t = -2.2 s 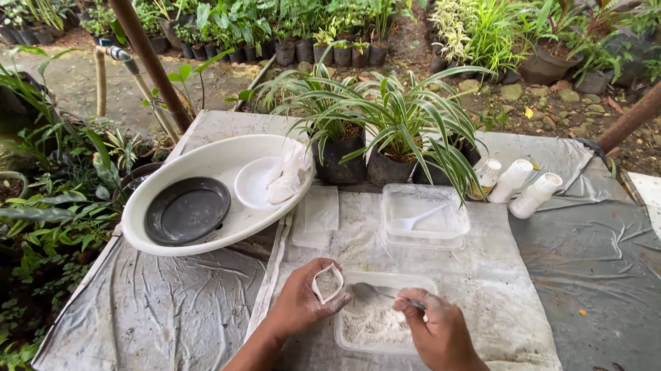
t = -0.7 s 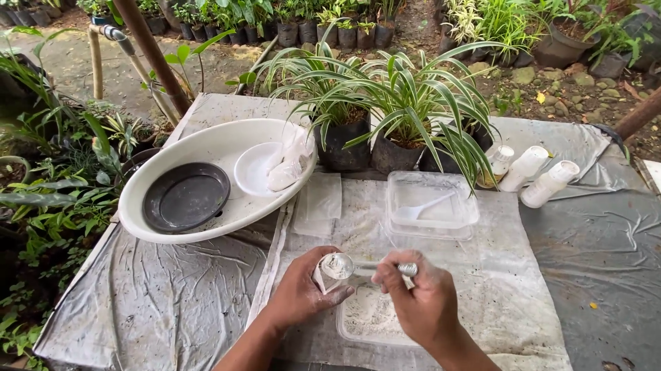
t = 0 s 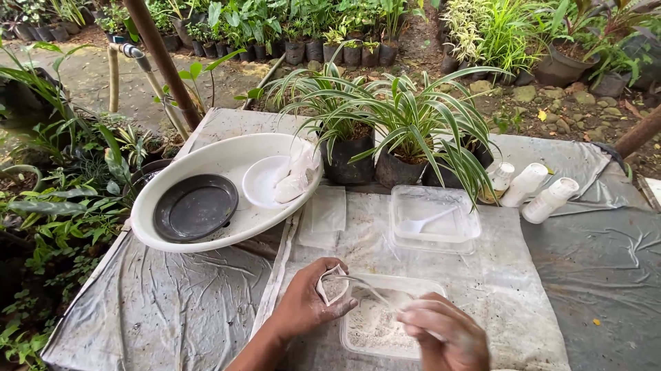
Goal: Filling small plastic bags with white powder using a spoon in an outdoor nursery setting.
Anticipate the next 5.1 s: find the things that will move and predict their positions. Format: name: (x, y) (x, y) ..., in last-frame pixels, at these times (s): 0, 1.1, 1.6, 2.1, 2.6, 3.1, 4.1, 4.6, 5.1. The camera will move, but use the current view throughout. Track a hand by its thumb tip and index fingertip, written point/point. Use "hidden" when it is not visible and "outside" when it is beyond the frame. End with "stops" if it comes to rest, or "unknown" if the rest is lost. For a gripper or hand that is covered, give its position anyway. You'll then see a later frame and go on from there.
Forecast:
metal spoon: (378, 295) (404, 309) (414, 284) (378, 277) (362, 296) (351, 300) (430, 312) (431, 303) (433, 306)
small white powder bag: (333, 288) (335, 288) (334, 287) (331, 288) (329, 285) (325, 283) (328, 290) (322, 289) (310, 293)
left hand: (356, 304)/(345, 277) (358, 301)/(349, 278) (357, 298)/(348, 277) (355, 299)/(346, 275) (352, 295)/(343, 272) (349, 297)/(342, 271) (322, 270)/(341, 276) (328, 270)/(330, 276) (300, 279)/(294, 290)
right hand: (406, 328)/(400, 320) (423, 305)/(415, 309) (455, 274)/(448, 278) (399, 281)/(394, 282) (370, 314)/(369, 308) (361, 325)/(356, 313) (456, 312)/(451, 313) (463, 296)/(482, 287) (307, 308)/(330, 305)

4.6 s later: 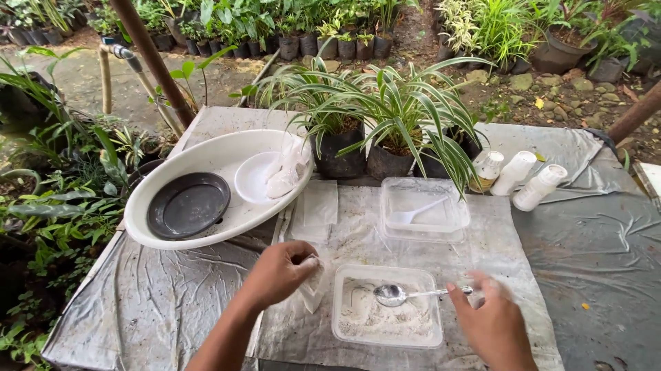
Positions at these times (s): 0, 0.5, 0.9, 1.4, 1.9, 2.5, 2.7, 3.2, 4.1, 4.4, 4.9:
metal spoon: (421, 294) (419, 296) (419, 296) (419, 296) (419, 296) (419, 296) (421, 293) (383, 284) (377, 295) (392, 287) (394, 274)
small white powder bag: (311, 282) (299, 286) (308, 281) (311, 278) (312, 269) (325, 280) (327, 278) (325, 277) (322, 280) stops
left hand: (317, 263)/(319, 269) (289, 272)/(283, 283) (292, 265)/(286, 274) (291, 264)/(288, 275) (321, 289)/(306, 245) (342, 291)/(336, 276) (342, 293)/(338, 274) (343, 287)/(335, 271) (343, 290)/(335, 276) (342, 289)/(335, 275) (343, 295)/(334, 277)
right hand: (451, 286)/(471, 277) (296, 301)/(319, 297) (335, 278)/(330, 284) (331, 278)/(328, 275) (317, 282)/(324, 284) (437, 292)/(452, 279) (442, 286)/(449, 280) (402, 279)/(389, 281) (401, 283)/(386, 290) (422, 276)/(407, 279) (438, 268)/(425, 262)

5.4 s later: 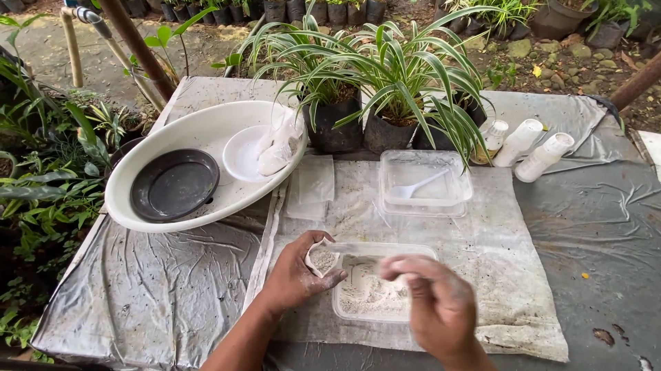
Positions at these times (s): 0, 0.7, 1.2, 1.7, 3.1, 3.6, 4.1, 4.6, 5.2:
metal spoon: (368, 259) (398, 269) (407, 253) (341, 269) (415, 261) (329, 260) (330, 267) (394, 272) (380, 280)
small white powder bag: (322, 260) (325, 261) (326, 260) (324, 260) (321, 258) (312, 255) (310, 254) (320, 258) (322, 259)
left hand: (345, 275)/(334, 248) (347, 280)/(337, 251) (347, 282)/(339, 251) (344, 278)/(336, 250) (344, 273)/(334, 249) (335, 265)/(325, 247) (333, 266)/(324, 248) (341, 279)/(334, 248) (343, 275)/(334, 249)
right hand: (408, 278)/(390, 270) (423, 262)/(408, 263) (454, 247)/(440, 240) (360, 287)/(350, 283) (454, 256)/(445, 249) (342, 282)/(335, 272) (350, 288)/(344, 286) (410, 296)/(402, 282) (393, 316)/(394, 295)

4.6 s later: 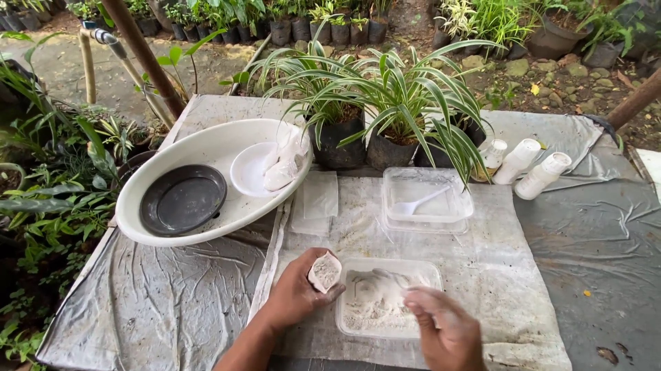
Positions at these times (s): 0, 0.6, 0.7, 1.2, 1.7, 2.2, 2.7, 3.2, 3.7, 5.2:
metal spoon: (398, 288) (383, 295) (381, 297) (368, 303) (392, 292) (384, 279) (405, 285) (384, 290) (416, 276) (384, 293)
right hand: (413, 311)/(406, 298) (396, 331)/(397, 310) (384, 337)/(374, 316) (377, 330)/(367, 316) (408, 300)/(400, 291) (409, 286)/(398, 277) (429, 295)/(421, 283) (402, 289)/(392, 285) (452, 272)/(444, 265) (403, 289)/(394, 288)

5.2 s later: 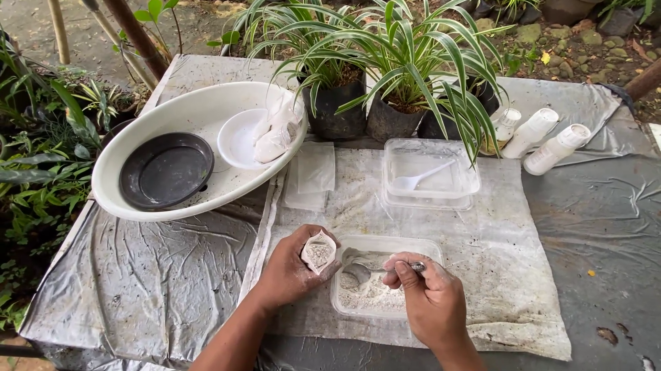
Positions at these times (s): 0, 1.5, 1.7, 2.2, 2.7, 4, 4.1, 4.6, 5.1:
metal spoon: (379, 271) (329, 260) (327, 263) (321, 270) (325, 269) (322, 271) (323, 271) (360, 268) (418, 272)
right hand: (400, 267)/(390, 265) (344, 288)/(335, 282) (344, 295)/(337, 288) (333, 306)/(322, 300) (341, 301)/(334, 296) (337, 296)/(329, 294) (340, 303)/(334, 299) (391, 306)/(393, 301) (433, 278)/(431, 268)

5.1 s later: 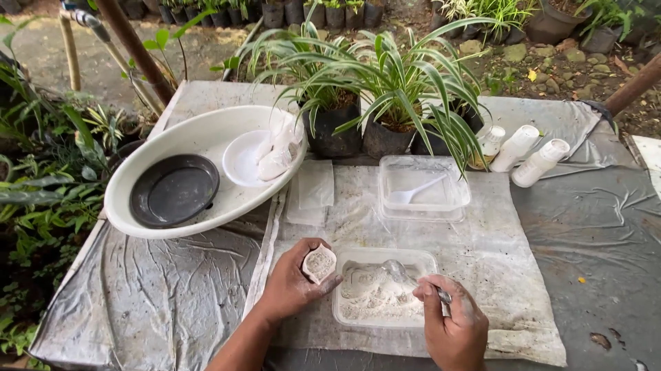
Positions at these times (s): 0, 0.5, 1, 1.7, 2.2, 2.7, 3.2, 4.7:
metal spoon: (414, 281) (378, 281) (412, 270) (340, 280) (427, 272) (418, 271) stops
small white powder bag: (319, 265) (318, 264) (317, 264) (316, 265) (313, 273) (311, 272) (300, 273) (307, 281)
left hand: (341, 279)/(329, 254) (340, 278)/(330, 255) (339, 276)/(328, 253) (338, 276)/(327, 253) (315, 250)/(323, 252) (305, 252)/(307, 261) (291, 257)/(295, 263) (291, 286)/(280, 293)
right hand: (430, 288)/(428, 278) (394, 282)/(387, 277) (445, 266)/(441, 262) (354, 306)/(346, 296) (448, 266)/(446, 267) (458, 257)/(483, 242) (306, 289)/(311, 278) (342, 273)/(325, 274)

